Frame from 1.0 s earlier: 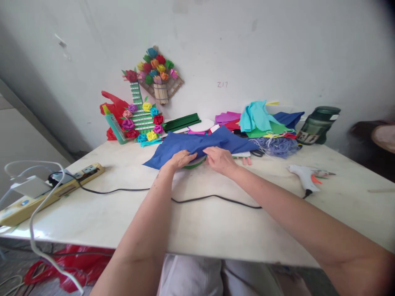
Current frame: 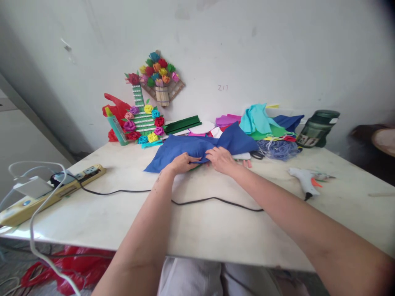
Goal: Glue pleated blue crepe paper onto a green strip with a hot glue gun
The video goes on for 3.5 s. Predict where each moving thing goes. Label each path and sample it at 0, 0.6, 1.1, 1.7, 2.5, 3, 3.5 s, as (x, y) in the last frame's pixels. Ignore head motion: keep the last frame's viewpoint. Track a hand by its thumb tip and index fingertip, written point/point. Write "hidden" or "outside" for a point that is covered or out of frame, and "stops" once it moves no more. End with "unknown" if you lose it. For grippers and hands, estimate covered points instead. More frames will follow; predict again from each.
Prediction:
left hand: (198, 165)/(202, 161) (197, 165)/(201, 161) (196, 166)/(201, 164) (198, 169)/(199, 162) (184, 151)/(184, 152) (179, 163)/(169, 158) (174, 152)/(163, 152)
right hand: (212, 160)/(207, 159) (216, 160)/(212, 160) (204, 164)/(198, 163) (203, 165)/(200, 166) (199, 169)/(195, 170) stops

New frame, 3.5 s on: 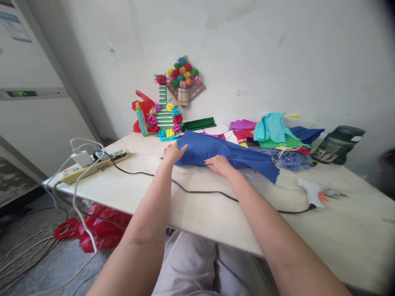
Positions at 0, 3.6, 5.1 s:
left hand: (188, 148)/(179, 146) (203, 161)/(205, 152) (202, 163)/(203, 161)
right hand: (208, 165)/(203, 165) (208, 165)/(204, 164) (216, 163)/(212, 156)

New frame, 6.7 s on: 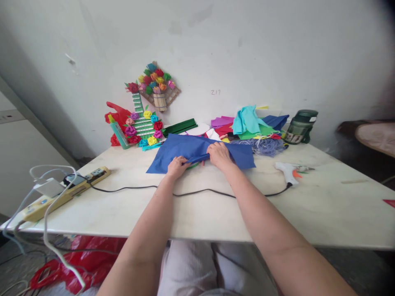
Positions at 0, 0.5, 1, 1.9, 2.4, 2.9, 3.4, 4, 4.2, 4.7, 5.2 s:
white hot glue gun: (288, 170) (288, 170) (288, 170) (288, 170) (295, 162) (293, 168) (250, 142) (202, 143) (203, 145) (207, 145) (210, 144)
left hand: (190, 163)/(190, 165) (191, 164)/(190, 164) (193, 166)/(192, 163) (195, 162)/(195, 158) (196, 162)/(195, 156) (198, 160)/(197, 156) (192, 160)/(191, 158) (192, 160)/(192, 158) (189, 163)/(192, 159) (187, 163)/(192, 161) (194, 160)/(192, 164)
right hand: (211, 153)/(208, 155) (214, 161)/(211, 161) (217, 158)/(216, 158) (223, 152)/(221, 151) (277, 163)/(277, 162) (290, 173)/(294, 168) (244, 153)/(246, 146) (196, 151)/(198, 150) (198, 153)/(199, 151) (200, 152)/(202, 151) (203, 150)/(204, 149)

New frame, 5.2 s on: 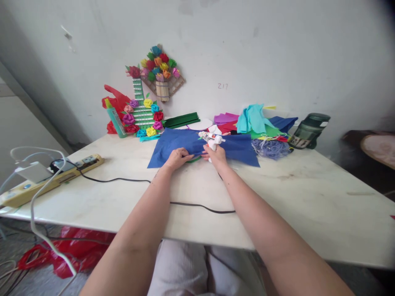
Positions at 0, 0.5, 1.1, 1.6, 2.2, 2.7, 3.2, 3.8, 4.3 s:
white hot glue gun: (213, 140) (219, 142) (217, 151) (217, 151) (215, 151) (215, 150) (216, 150) (213, 151) (210, 152)
right hand: (204, 146)/(205, 145) (209, 146)/(209, 147) (213, 159)/(216, 162) (212, 158)/(216, 161) (210, 158)/(215, 160) (209, 158)/(218, 161) (211, 158)/(219, 162) (207, 160)/(213, 162) (206, 160)/(210, 162)

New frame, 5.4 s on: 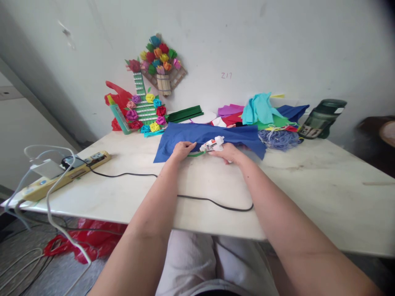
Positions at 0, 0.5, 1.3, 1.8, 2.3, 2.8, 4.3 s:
white hot glue gun: (214, 145) (215, 145) (226, 134) (225, 134) (231, 134) stops
left hand: (196, 144)/(195, 149) (196, 144)/(195, 149) (198, 145)/(196, 150) (198, 145)/(198, 149) (198, 154)/(203, 151) (199, 154)/(202, 151) (179, 141)/(168, 130)
right hand: (209, 154)/(213, 154) (211, 154)/(215, 154) (217, 138)/(215, 138) (215, 140)/(216, 140) (220, 136)/(220, 139) stops

